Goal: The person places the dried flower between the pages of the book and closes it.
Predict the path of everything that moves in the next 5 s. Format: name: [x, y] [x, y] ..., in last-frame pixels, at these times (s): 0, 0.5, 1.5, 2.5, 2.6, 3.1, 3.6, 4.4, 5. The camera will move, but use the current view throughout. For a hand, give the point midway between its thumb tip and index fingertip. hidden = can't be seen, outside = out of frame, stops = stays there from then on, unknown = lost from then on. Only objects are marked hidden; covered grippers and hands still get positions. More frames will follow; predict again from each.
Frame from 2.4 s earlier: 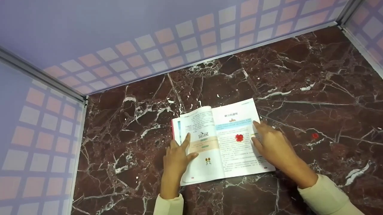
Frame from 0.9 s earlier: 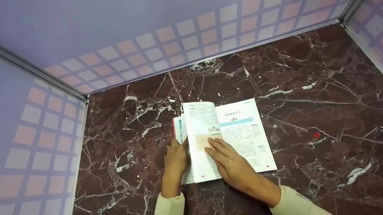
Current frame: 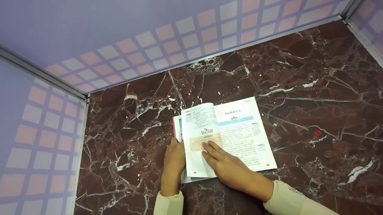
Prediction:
small red dried flower: [318, 133] [318, 133] [318, 133] [317, 133] [317, 133] [317, 132] [313, 132] [281, 130] [258, 132]
left hand: [187, 140] [180, 137] [186, 136] stops
right hand: [205, 154] [205, 156] [251, 126] [314, 131] [314, 131] [315, 131] [309, 131] [276, 129] [255, 132]

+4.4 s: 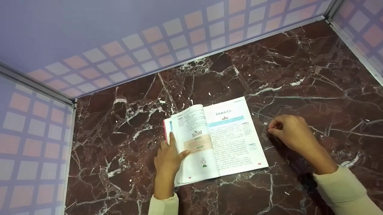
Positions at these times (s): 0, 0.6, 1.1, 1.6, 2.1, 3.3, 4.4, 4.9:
small red dried flower: [271, 128] [249, 132] [241, 137] [235, 138] stops
right hand: [266, 128] [246, 132] [237, 137] [233, 138] [233, 136] [232, 136] [211, 144] [208, 145]

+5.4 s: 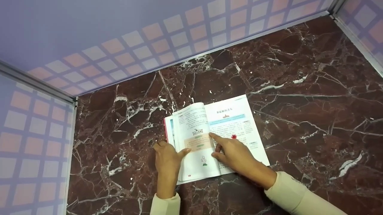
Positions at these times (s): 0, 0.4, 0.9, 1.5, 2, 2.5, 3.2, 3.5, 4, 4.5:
paperback book with red and white cover: [214, 139] [214, 139] [214, 139] [214, 140] [213, 140] [214, 140] [220, 137] [231, 135] [238, 134] [235, 134]
left hand: [175, 144] [174, 144] [175, 145] [172, 142] [171, 139] [171, 135] [189, 121] [206, 116] [240, 114] [243, 133]
right hand: [209, 141] [209, 141] [208, 141] [208, 141] [222, 133] [254, 123] [257, 121] [265, 119] [267, 120] [264, 122]

